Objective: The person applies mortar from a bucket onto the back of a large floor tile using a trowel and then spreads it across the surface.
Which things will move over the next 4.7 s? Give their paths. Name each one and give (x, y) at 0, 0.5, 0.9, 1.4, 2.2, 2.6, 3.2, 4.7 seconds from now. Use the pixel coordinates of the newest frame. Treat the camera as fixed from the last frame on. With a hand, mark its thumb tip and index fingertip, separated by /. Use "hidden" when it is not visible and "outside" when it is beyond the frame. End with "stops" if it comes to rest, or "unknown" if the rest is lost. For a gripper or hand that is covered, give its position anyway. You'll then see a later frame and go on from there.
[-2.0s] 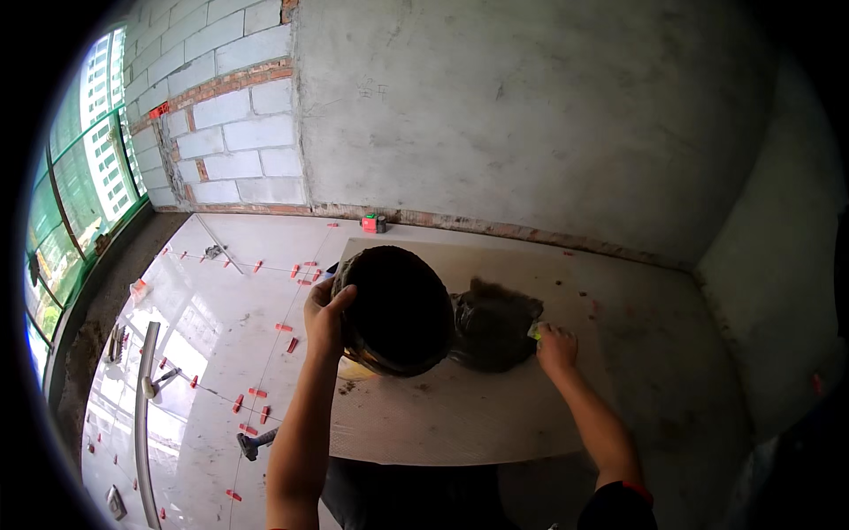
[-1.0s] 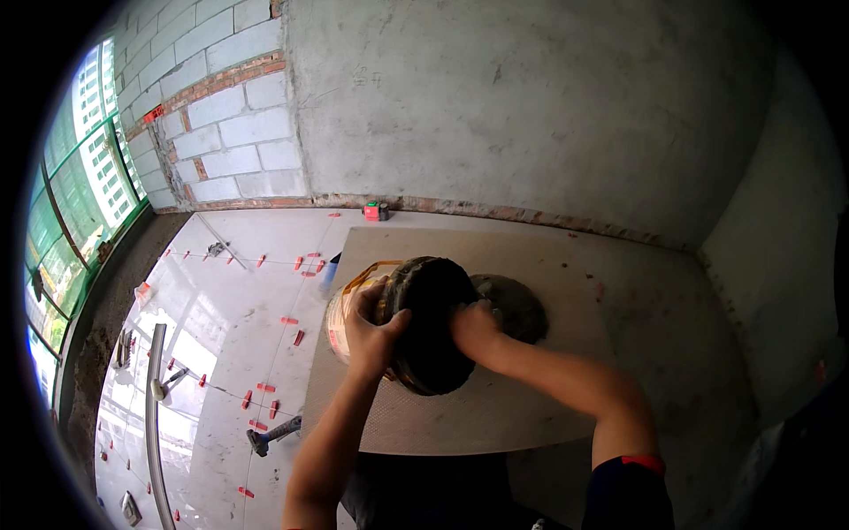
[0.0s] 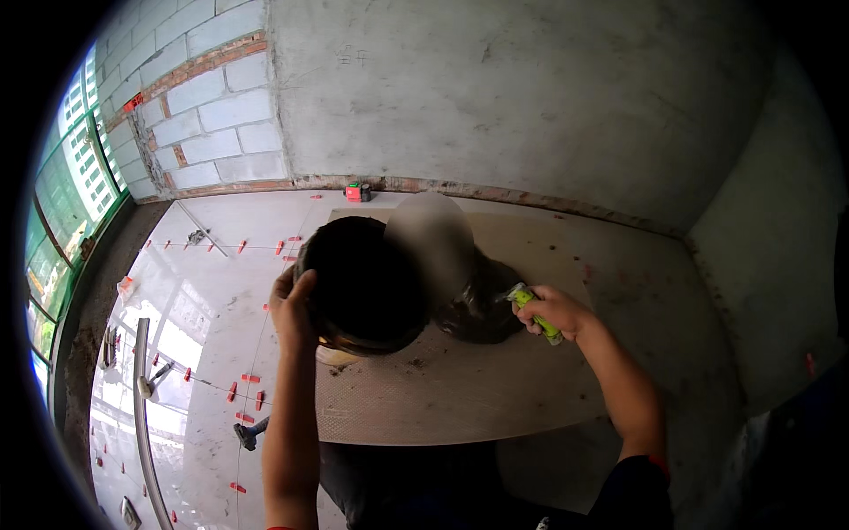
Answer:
mortar bucket with yellow handle: (361, 289) (355, 294) (332, 298) (323, 306) stops
trowel with yellow-green handle: (504, 294) (524, 258) (535, 280) (582, 298) (563, 312) (573, 295) (567, 273) (566, 301)
left hand: (311, 273)/(307, 263) (293, 286)/(297, 275) (264, 296)/(277, 286) (242, 331)/(264, 317) (295, 371)/(296, 378) stops
right hand: (522, 313)/(522, 314) (532, 307)/(542, 288) (528, 327)/(538, 320) (571, 333)/(574, 334) (566, 346)/(578, 338) (567, 330)/(579, 325) (562, 315)/(572, 314) (578, 331)/(586, 327)

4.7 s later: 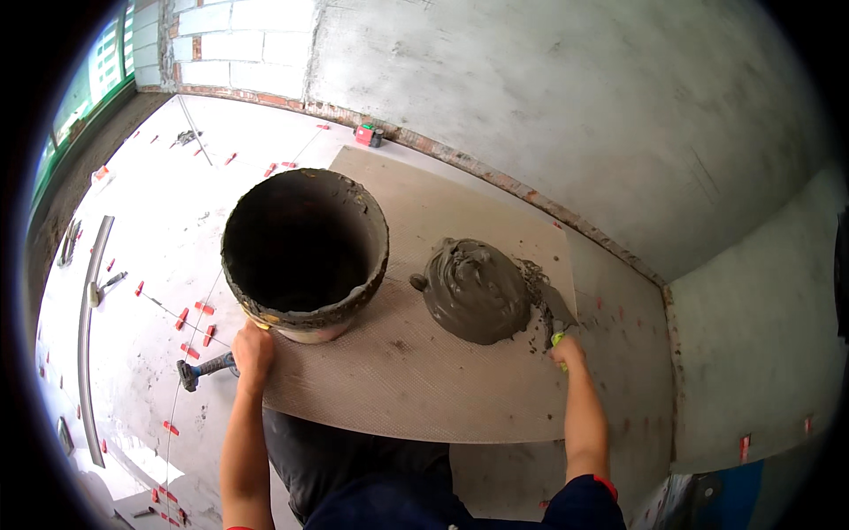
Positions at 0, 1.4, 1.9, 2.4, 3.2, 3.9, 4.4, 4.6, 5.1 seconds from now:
mortar bucket with yellow handle: (305, 254) (299, 265) (235, 364) (173, 529) outside (256, 519) stops
trowel with yellow-green handle: (556, 318) (530, 376) (524, 368) (536, 383) (536, 383) (536, 383) (536, 383) (533, 377) (575, 400)
left hand: (258, 326)/(258, 330) (215, 167)/(224, 173) (147, 157)/(167, 183) unknown
right hand: (557, 350)/(564, 348) (534, 391)/(526, 400) (528, 385)/(518, 394) (614, 494)/(575, 514) outside (501, 449)/(476, 475) (570, 421)/(561, 423) (525, 391)/(520, 398) (558, 422)/(550, 427)

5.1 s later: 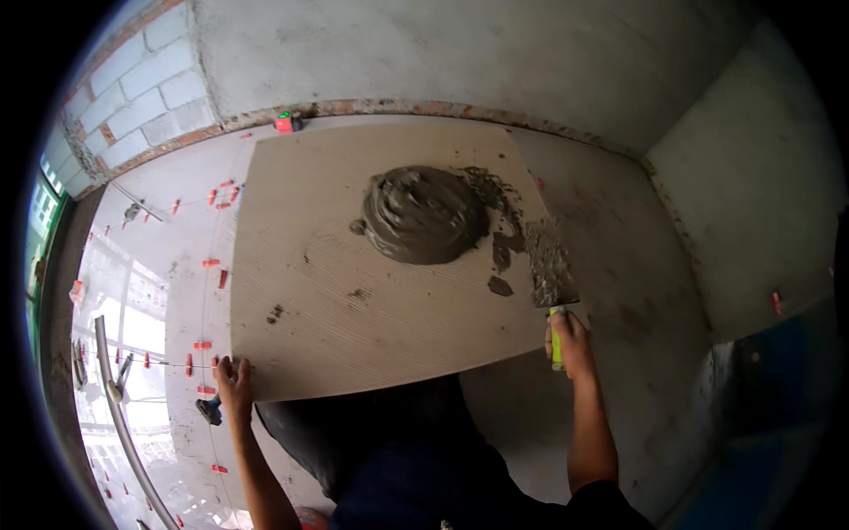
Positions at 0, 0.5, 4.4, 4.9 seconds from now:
trowel with yellow-green handle: (553, 285) (556, 324) hidden hidden
right hand: (553, 317)/(548, 325) (538, 359)/(548, 362) unknown

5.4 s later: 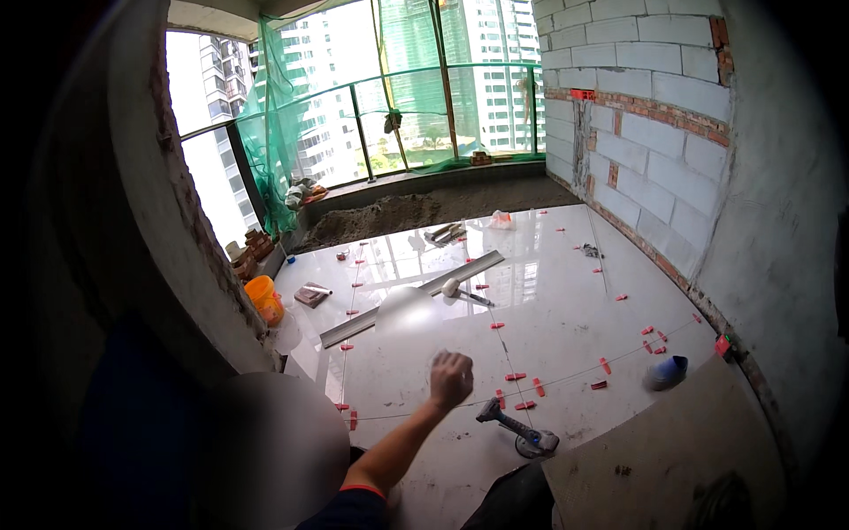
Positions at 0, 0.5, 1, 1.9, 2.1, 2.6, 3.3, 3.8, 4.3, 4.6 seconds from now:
trowel with yellow-green handle: hidden outside hidden hidden outside (672, 523) (681, 478) (738, 506) (700, 445) (715, 450)
left hand: (469, 365)/(468, 365) (580, 430)/(579, 412) (589, 437)/(575, 437) (592, 439)/(577, 441) (590, 437)/(576, 439) (590, 437)/(575, 439) (589, 437)/(573, 440) stops

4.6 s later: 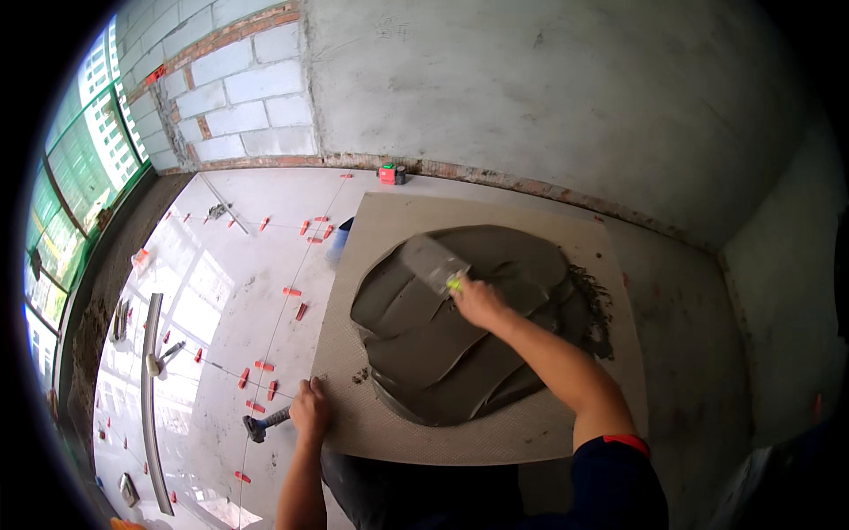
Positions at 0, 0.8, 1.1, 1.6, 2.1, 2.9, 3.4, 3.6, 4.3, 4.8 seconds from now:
trowel with yellow-green handle: (440, 269) (564, 264) (576, 255) (597, 239) (630, 257) (545, 239) (408, 241) (505, 243) (449, 344) (598, 379)
left hand: (313, 382)/(310, 393) (304, 383)/(301, 392) (279, 400)/(271, 388) (293, 388)/(287, 393) (295, 387)/(291, 393) (304, 383)/(298, 389) (309, 381)/(305, 392) (309, 380)/(306, 391) (312, 372)/(308, 380) (312, 374)/(308, 381)
right hand: (455, 293)/(463, 276) (572, 286)/(577, 273) (570, 264)/(566, 273) (603, 247)/(606, 251) (628, 262)/(631, 268) (555, 247)/(549, 253) (437, 248)/(441, 254) (506, 260)/(509, 263) (474, 370)/(473, 365) (589, 401)/(594, 398)

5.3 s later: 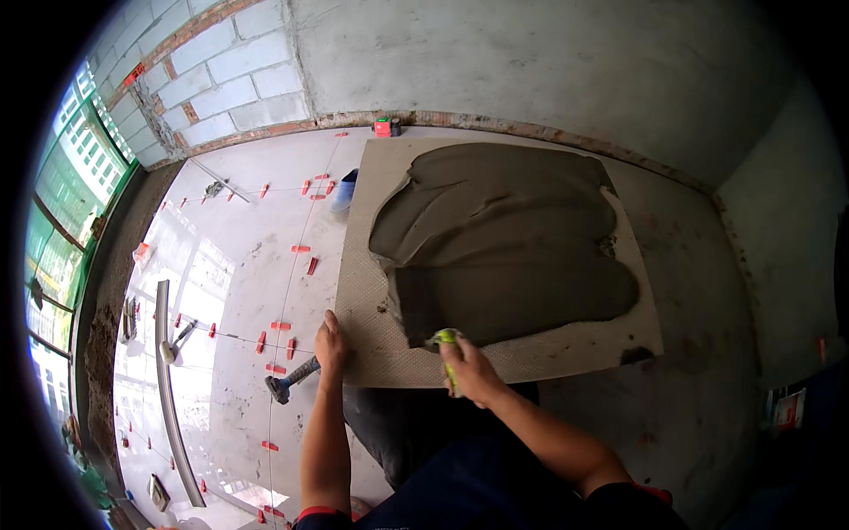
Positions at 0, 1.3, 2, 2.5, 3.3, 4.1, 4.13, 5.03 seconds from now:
trowel with yellow-green handle: (426, 317) (609, 334) (677, 372) (654, 328) (605, 266) (622, 240) (620, 239) (536, 199)
left hand: (330, 315)/(331, 323) (318, 315)/(315, 317) (318, 316)/(313, 319) (312, 318)/(309, 324) (317, 314)/(315, 320) (295, 319)/(304, 331) stops
right hand: (446, 347)/(448, 338) (601, 372)/(619, 359) (665, 391)/(677, 387) (663, 347)/(659, 349) (607, 284)/(600, 289) (627, 251)/(622, 256) (627, 253)/(623, 257) (539, 218)/(533, 228)

